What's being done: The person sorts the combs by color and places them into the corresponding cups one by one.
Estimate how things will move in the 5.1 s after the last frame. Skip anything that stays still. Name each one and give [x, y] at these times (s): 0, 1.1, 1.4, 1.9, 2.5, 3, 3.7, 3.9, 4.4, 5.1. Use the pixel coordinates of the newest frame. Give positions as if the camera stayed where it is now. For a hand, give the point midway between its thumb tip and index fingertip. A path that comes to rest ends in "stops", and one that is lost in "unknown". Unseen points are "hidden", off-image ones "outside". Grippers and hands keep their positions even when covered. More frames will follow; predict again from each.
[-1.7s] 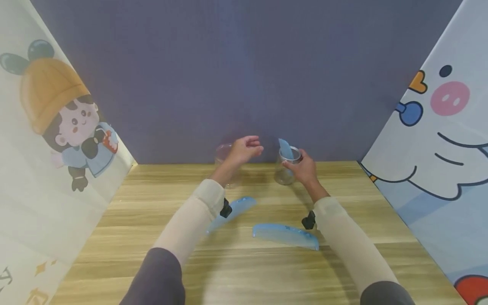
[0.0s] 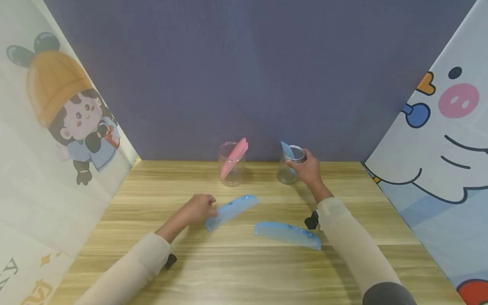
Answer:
light blue plastic comb: [232, 210] [231, 210] [232, 209] [233, 209] [232, 209] [231, 206] [232, 200] [233, 199] stops
left hand: [218, 209] [214, 226] [211, 225] [211, 225] [209, 218] [209, 212] [213, 199] [215, 197] [217, 192] [219, 195]

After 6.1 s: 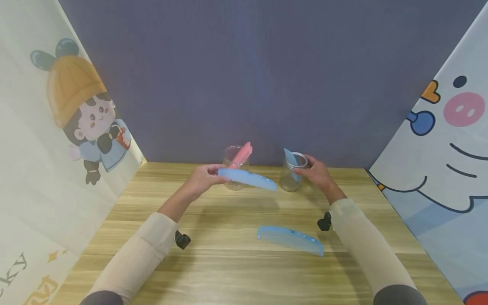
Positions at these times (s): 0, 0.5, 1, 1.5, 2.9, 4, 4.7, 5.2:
light blue plastic comb: [247, 178] [259, 159] [271, 146] [279, 144] [295, 161] stops
left hand: [228, 174] [240, 156] [253, 142] [267, 136] [272, 174] [270, 227] [269, 235] [267, 234]

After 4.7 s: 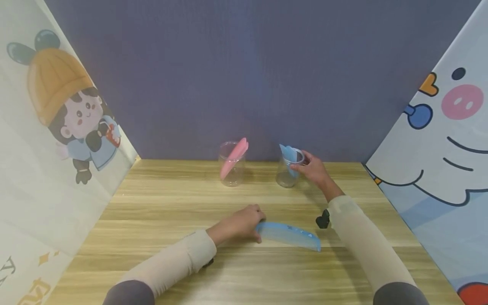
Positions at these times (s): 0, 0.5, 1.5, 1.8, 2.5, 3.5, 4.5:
light blue plastic comb: [288, 235] [288, 234] [288, 228] [287, 226] [280, 211] [275, 178] [278, 143]
left hand: [265, 233] [264, 232] [268, 222] [269, 218] [264, 202] [256, 171] [263, 136]

